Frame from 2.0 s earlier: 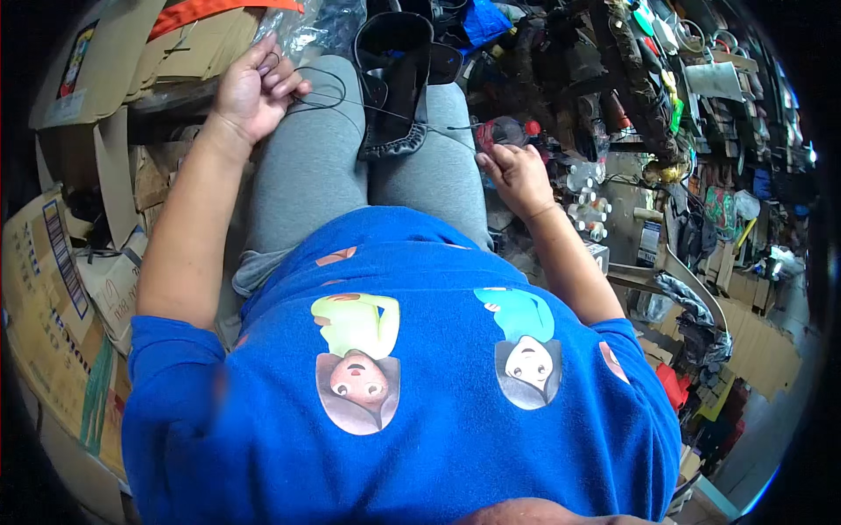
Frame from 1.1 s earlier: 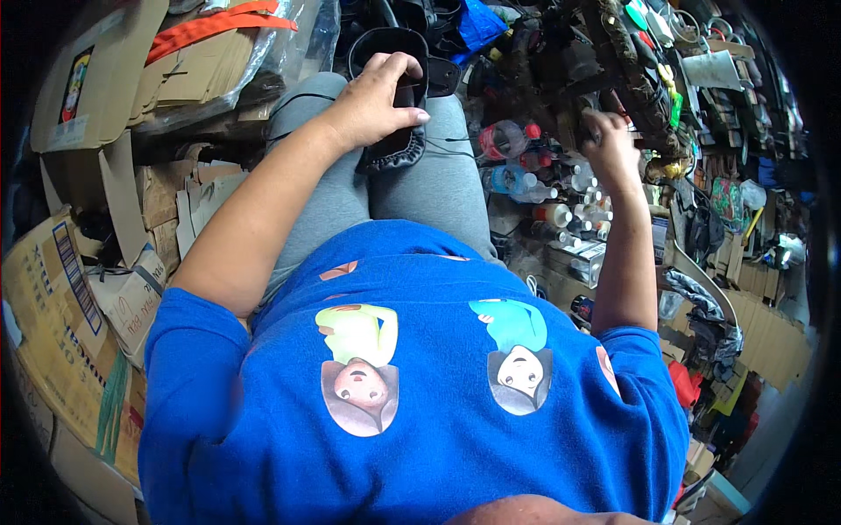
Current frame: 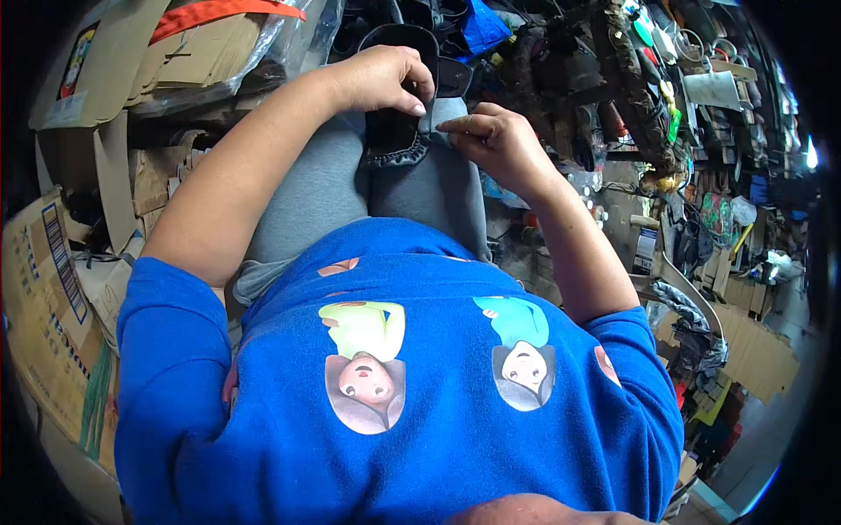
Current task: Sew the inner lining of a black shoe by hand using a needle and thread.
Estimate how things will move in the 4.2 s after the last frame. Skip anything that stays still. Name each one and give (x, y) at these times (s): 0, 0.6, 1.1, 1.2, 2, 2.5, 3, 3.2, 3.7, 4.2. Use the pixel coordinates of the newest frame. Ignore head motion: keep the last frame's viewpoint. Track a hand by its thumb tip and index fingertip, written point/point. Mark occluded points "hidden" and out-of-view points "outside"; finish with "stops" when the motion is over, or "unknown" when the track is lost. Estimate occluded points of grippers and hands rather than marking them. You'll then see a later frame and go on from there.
needle with black thread: (435, 130) (432, 127) (426, 128) (426, 129) (419, 127) (418, 126) (422, 126) (421, 122) (429, 122) (445, 122)
left hand: (415, 112)/(422, 98) (414, 117)/(427, 104) (354, 89)/(386, 81) (342, 114)/(368, 105) (374, 126)/(391, 118) (390, 122)/(397, 118) (386, 130)/(389, 116) (397, 131)/(394, 116) (379, 120)/(377, 114) (400, 125)/(404, 122)
right hand: (457, 141)/(444, 127) (447, 134)/(439, 122) (447, 144)/(435, 132) (448, 149)/(434, 133) (459, 131)/(434, 122) (448, 134)/(427, 123) (438, 137)/(426, 120) (432, 127)/(424, 114) (446, 123)/(451, 121) (485, 102)/(490, 92)

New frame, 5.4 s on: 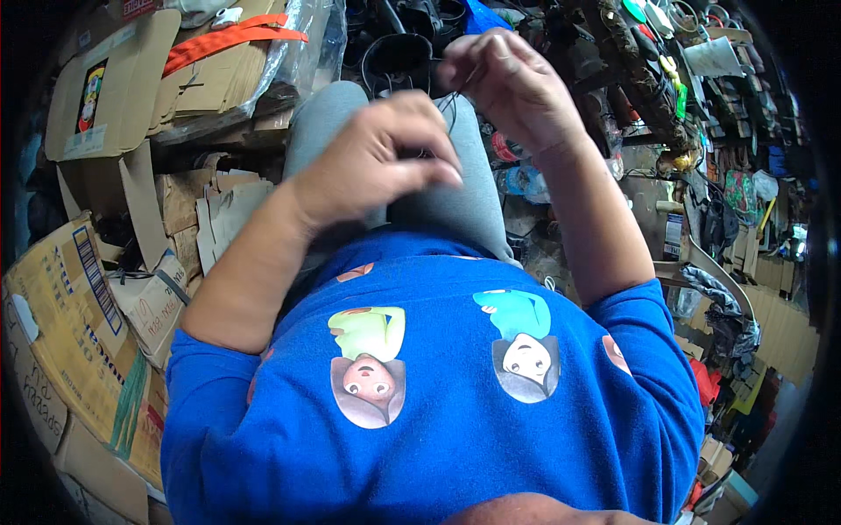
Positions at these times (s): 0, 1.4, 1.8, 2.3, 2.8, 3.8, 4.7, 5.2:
black leather shoe: (398, 76) (405, 105) (405, 106) (409, 106) (408, 104) (404, 103) (416, 108) (408, 112)
needle with black thread: (447, 102) (441, 130) (436, 132) (433, 136) (430, 133) (441, 133) (476, 152) (454, 163)
left hand: (444, 175)/(444, 167) (424, 130)/(426, 121) (420, 134)/(430, 124) (413, 140)/(432, 129) (414, 122)/(422, 94) (289, 64)/(288, 106) (448, 138)/(440, 124) (449, 135)/(445, 119)
right hand: (502, 50)/(479, 60) (459, 131)/(451, 123) (454, 142)/(443, 132) (453, 144)/(446, 144) (442, 137)/(433, 127) (509, 156)/(501, 159) (492, 142)/(493, 142) (465, 177)/(477, 174)

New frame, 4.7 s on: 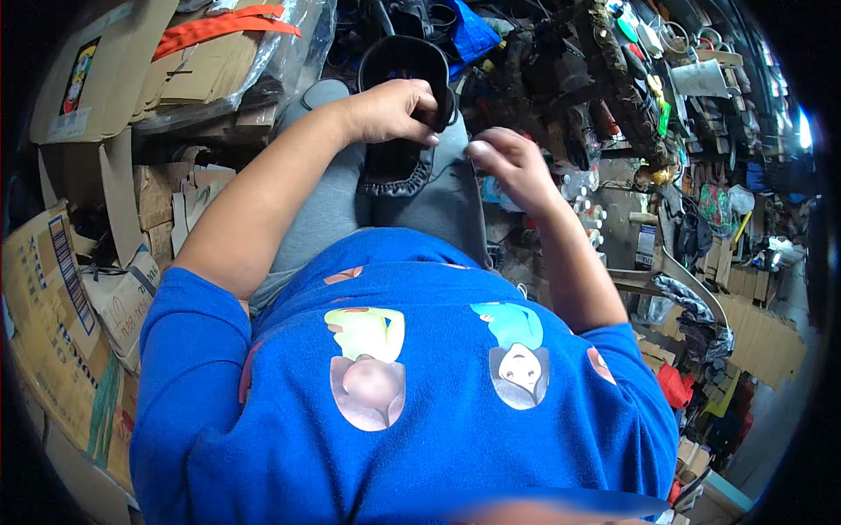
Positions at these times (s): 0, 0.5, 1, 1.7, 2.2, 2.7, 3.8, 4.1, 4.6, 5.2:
needle with black thread: (457, 160) (435, 170) (464, 166) (437, 151) (431, 148) (430, 149) (418, 150) stops
left hand: (431, 145)/(423, 130) (432, 142)/(427, 125) (424, 133)/(419, 115) (415, 136)/(420, 126) (410, 143)/(420, 126) (414, 142)/(419, 128) (374, 152)/(390, 145) (377, 154)/(391, 147) (379, 156)/(386, 142) (392, 151)/(389, 145)
right hand: (474, 150)/(474, 151) (446, 184)/(457, 182) (476, 195)/(490, 198) (458, 162)/(445, 151) (453, 157)/(436, 148) (448, 159)/(433, 149) (450, 154)/(428, 145) (445, 153)/(426, 147) (443, 165)/(427, 149) (426, 155)/(430, 151)

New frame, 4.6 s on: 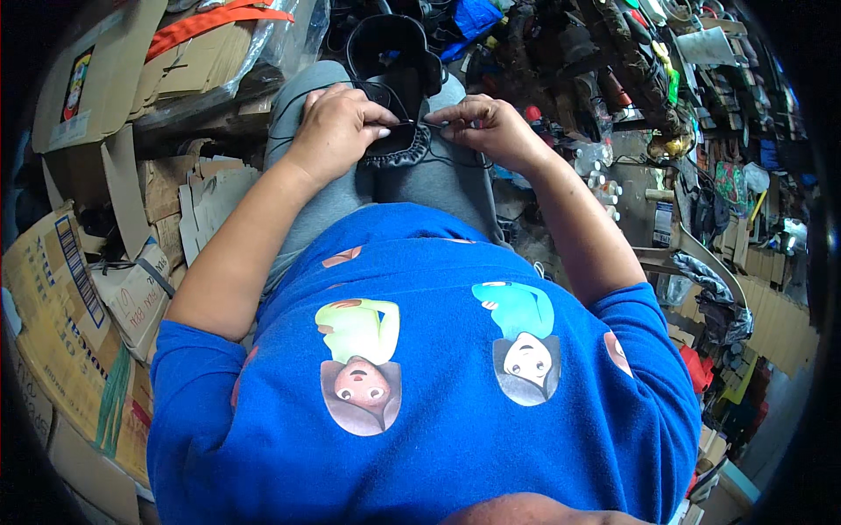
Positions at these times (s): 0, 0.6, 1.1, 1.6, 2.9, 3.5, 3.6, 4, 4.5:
needle with black thread: (419, 122) (418, 124) (444, 138) (456, 114) (432, 122) (431, 108) (435, 116) (426, 125) (421, 123)
left hand: (382, 131)/(388, 117) (394, 125)/(391, 119) (393, 122)/(395, 118) (397, 123)/(401, 119) (275, 151)/(272, 147) (415, 111)/(413, 66) (414, 115)/(413, 82) (401, 124)/(412, 115) (396, 122)/(413, 116)
right hand: (448, 137)/(430, 122) (430, 127)/(435, 123) (472, 153)/(471, 143) (490, 96)/(492, 90) (503, 144)/(506, 140) (450, 106)/(443, 99) (450, 111)/(442, 105) (447, 135)/(434, 123) (444, 134)/(430, 124)

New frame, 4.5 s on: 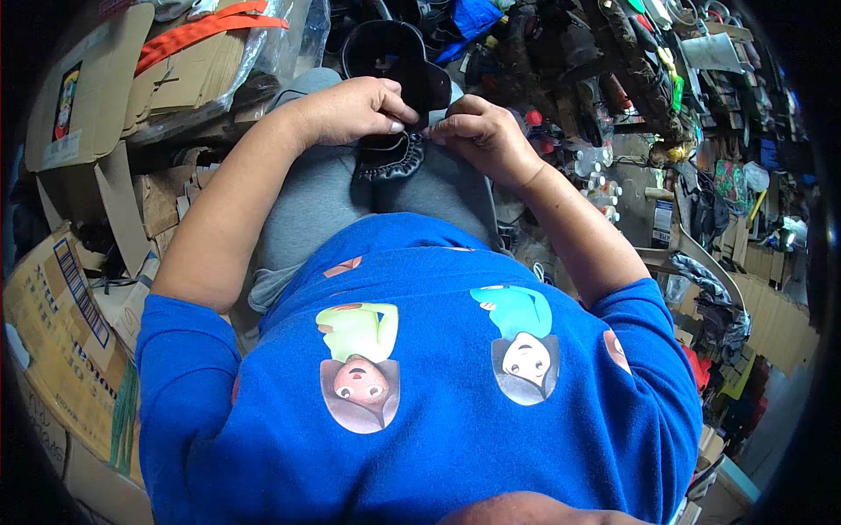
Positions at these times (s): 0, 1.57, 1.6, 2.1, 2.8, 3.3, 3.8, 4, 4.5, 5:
needle with black thread: (420, 133) (433, 131) (435, 136) (434, 137) (415, 137) (452, 141) (437, 128) (437, 129) (435, 126) (427, 124)
left hand: (395, 133)/(412, 124) (370, 143)/(371, 116) (355, 156)/(358, 131) (283, 48)/(282, 90) (400, 182)/(395, 144) (408, 174)/(402, 147) (409, 105)/(412, 74) (409, 114)/(415, 96) (412, 118)/(423, 100) (405, 115)/(415, 93)
right hand: (444, 143)/(430, 134) (446, 142)/(442, 132) (463, 139)/(458, 137) (469, 144)/(486, 148) (437, 127)/(452, 117) (488, 141)/(499, 147) (465, 140)/(447, 127) (466, 140)/(448, 127) (463, 133)/(442, 123) (441, 132)/(434, 124)

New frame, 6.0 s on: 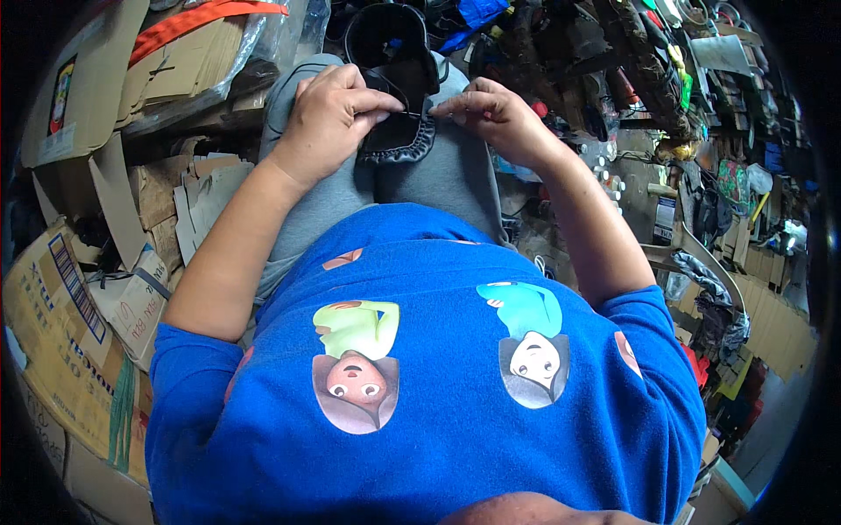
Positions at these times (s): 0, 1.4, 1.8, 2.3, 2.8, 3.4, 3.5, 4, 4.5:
needle with black thread: (420, 115) (419, 116) (418, 112) (415, 110) (420, 106) (423, 112) (422, 112) (422, 115) (451, 123)
left hand: (381, 119)/(394, 112) (391, 131)/(393, 124) (380, 121)/(390, 109) (391, 113)/(393, 104) (389, 106)/(392, 93) (403, 124)/(397, 108) (402, 123)/(397, 105) (392, 115)/(395, 106) (391, 117)/(393, 113)
right hand: (475, 125)/(438, 111) (454, 129)/(431, 117) (446, 127)/(430, 109) (449, 124)/(427, 108) (439, 117)/(423, 101) (432, 124)/(424, 109) (430, 123)/(425, 110) (437, 122)/(441, 116) (477, 136)/(483, 133)

